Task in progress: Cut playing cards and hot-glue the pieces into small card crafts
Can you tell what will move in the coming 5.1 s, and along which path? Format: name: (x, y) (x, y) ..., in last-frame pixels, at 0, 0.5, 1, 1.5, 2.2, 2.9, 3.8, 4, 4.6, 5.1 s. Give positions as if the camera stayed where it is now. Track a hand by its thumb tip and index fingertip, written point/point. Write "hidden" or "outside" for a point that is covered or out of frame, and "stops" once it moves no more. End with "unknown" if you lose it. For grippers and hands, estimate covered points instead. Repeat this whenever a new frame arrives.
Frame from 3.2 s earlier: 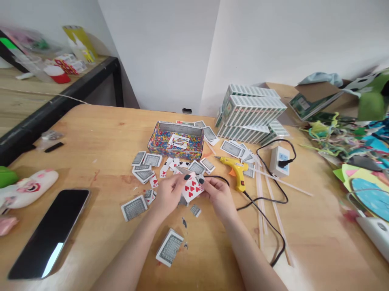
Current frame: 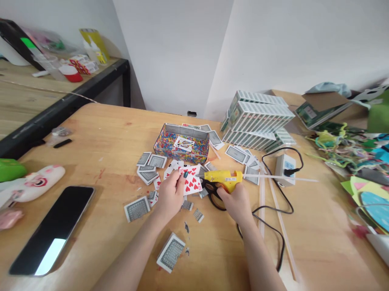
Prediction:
yellow hot glue gun: (226, 178) (225, 178) (226, 177) (230, 174) (236, 170) (239, 174) stops
small cut card piece: (203, 193) (203, 193) (203, 193) (203, 193) (203, 193) (203, 190) (206, 186) (209, 185) (216, 181) (216, 185)

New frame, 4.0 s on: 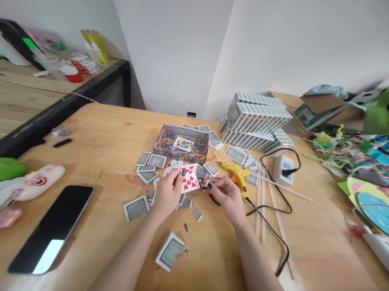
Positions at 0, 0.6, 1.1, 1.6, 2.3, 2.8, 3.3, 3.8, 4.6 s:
red hearts playing card: (189, 178) (191, 180) (192, 184) (192, 186) (195, 186) (196, 187) (197, 189) (197, 189) (194, 196)
small cut card piece: (208, 184) (215, 181) (215, 185) (209, 184) (205, 187) (205, 187) (207, 186) (206, 186) (201, 188)
left hand: (182, 177)/(179, 185) (184, 177)/(182, 186) (185, 179)/(182, 188) (187, 180)/(183, 189) (188, 181)/(185, 190) (189, 182)/(186, 190) (190, 183)/(193, 186) (190, 180)/(194, 185) (197, 189)/(200, 187)
right hand: (212, 185)/(216, 188) (216, 181)/(211, 183) (211, 188)/(219, 189) (212, 184)/(212, 190) (210, 188)/(209, 190) (210, 188)/(209, 189) (211, 187)/(211, 188) (211, 187)/(210, 188) (206, 191)/(203, 193)

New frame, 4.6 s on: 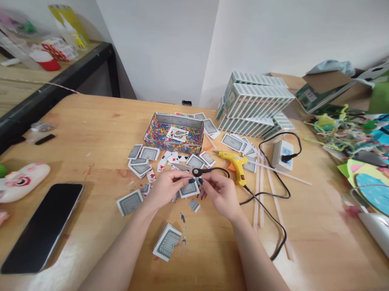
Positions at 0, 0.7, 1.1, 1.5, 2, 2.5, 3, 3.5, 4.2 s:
red hearts playing card: (189, 188) (188, 193) (188, 194) (191, 184) (193, 188) (195, 184) (190, 177) (191, 172) (193, 169)
small cut card piece: (196, 179) (195, 184) (194, 184) (197, 172) (194, 173) (193, 171) hidden hidden hidden
left hand: (192, 180)/(195, 179) (190, 186)/(191, 187) (191, 185)/(190, 189) (191, 178)/(192, 177) (193, 181)/(191, 184) (192, 177)/(189, 180) (185, 172)/(181, 176) (184, 169)/(183, 170) (186, 170)/(184, 158)
right hand: (201, 182)/(198, 185) (200, 185)/(196, 188) (199, 184)/(196, 188) (199, 180)/(198, 181) (200, 178)/(200, 181) (199, 178)/(200, 182) (201, 177)/(198, 185) (201, 178)/(196, 184) (206, 178)/(201, 174)

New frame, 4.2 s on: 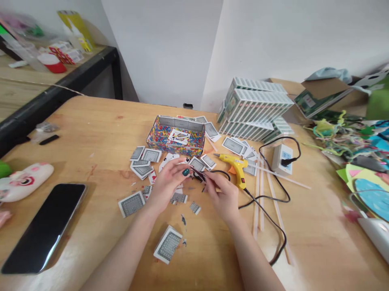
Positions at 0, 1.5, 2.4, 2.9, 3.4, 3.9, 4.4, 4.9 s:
red hearts playing card: (195, 171) (182, 167) (181, 166) (183, 166) stops
yellow hot glue gun: (236, 165) (240, 162) (223, 171) (219, 174) stops
left hand: (188, 172)/(186, 160) (173, 163)/(172, 158) (174, 163)/(174, 158) (176, 164)/(173, 158) stops
right hand: (208, 181)/(202, 177) (234, 169)/(240, 171) (215, 177)/(219, 176) (214, 177)/(221, 175) (214, 178)/(217, 171) (216, 180)/(217, 166) stops

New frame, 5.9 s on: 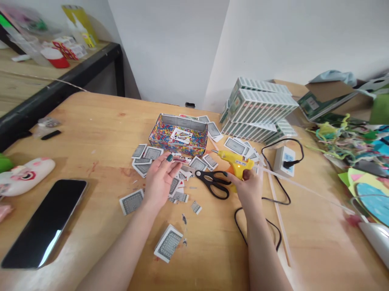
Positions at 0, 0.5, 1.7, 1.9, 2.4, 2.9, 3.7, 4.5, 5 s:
red hearts playing card: (179, 160) (178, 159) (193, 168) (191, 168) (190, 168) (191, 168) (193, 171) (197, 169) (198, 169)
small cut card piece: hidden hidden (179, 160) (179, 160) (178, 159) (178, 159) (180, 161) (185, 161) (186, 164)
small cut card piece: (196, 207) (196, 207) (210, 174) (212, 174) (211, 173) (206, 173) (205, 174) (209, 173) (210, 175)
left hand: (172, 159)/(170, 154) (168, 158)/(169, 153) (185, 170)/(180, 155) (184, 169)/(180, 156) (183, 166)/(181, 159) (183, 166)/(180, 160) (185, 167)/(183, 161) (190, 171)/(184, 166) (195, 173)/(191, 169)
right hand: (228, 172)/(235, 171) (231, 175)/(239, 170) (215, 176)/(215, 174) (217, 176)/(216, 173) (213, 177)/(215, 173) (211, 179)/(210, 179) (214, 181)/(208, 182) (210, 178)/(213, 171) (212, 175)/(211, 173)

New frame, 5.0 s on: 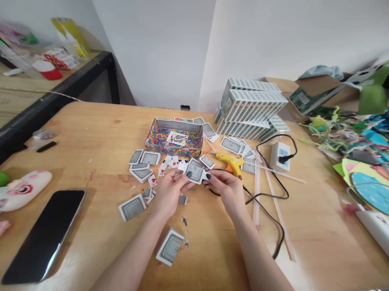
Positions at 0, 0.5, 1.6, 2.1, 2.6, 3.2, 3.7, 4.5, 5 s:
red hearts playing card: (195, 171) (196, 171) (196, 175) (195, 174) (198, 175) (201, 185) (203, 183) (200, 185) (198, 192)
small cut card piece: (182, 167) (183, 167) (183, 172) (182, 170) (189, 182) (197, 197) (198, 195) (195, 196) (189, 203)
small cut card piece: (206, 175) (208, 175) (208, 175) (207, 172) (209, 167) (200, 173) (205, 171) (199, 173) (200, 177)
left hand: (192, 175)/(188, 171) (193, 176)/(193, 175) (196, 178)/(195, 181) (194, 176)/(193, 177) (192, 177)/(191, 169) (196, 182)/(197, 177) (194, 179)/(194, 175) (198, 182)/(198, 179) (198, 184)/(199, 182)

